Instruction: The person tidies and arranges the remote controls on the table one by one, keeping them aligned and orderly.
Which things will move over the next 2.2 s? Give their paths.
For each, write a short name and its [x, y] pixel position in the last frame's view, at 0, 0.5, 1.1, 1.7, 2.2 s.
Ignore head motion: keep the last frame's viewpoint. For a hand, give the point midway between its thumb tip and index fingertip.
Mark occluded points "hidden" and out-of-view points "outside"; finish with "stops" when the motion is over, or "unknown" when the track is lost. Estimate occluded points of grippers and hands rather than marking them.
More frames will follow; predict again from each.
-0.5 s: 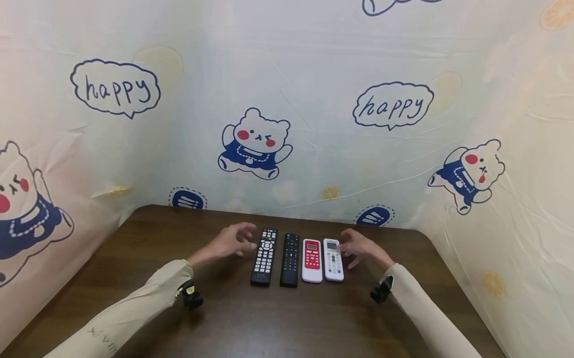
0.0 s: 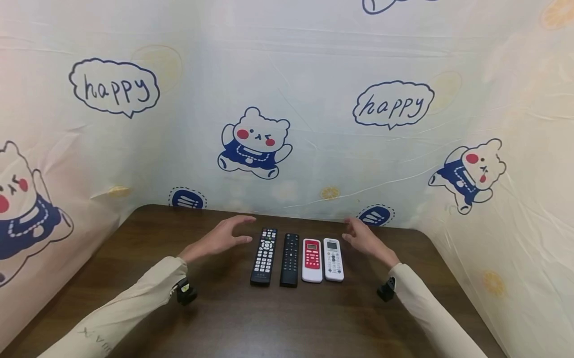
left hand: [245, 229] [249, 229] [250, 240] [257, 241] [258, 242]
right hand: [335, 229] [328, 226] [318, 237] [312, 239] [313, 237]

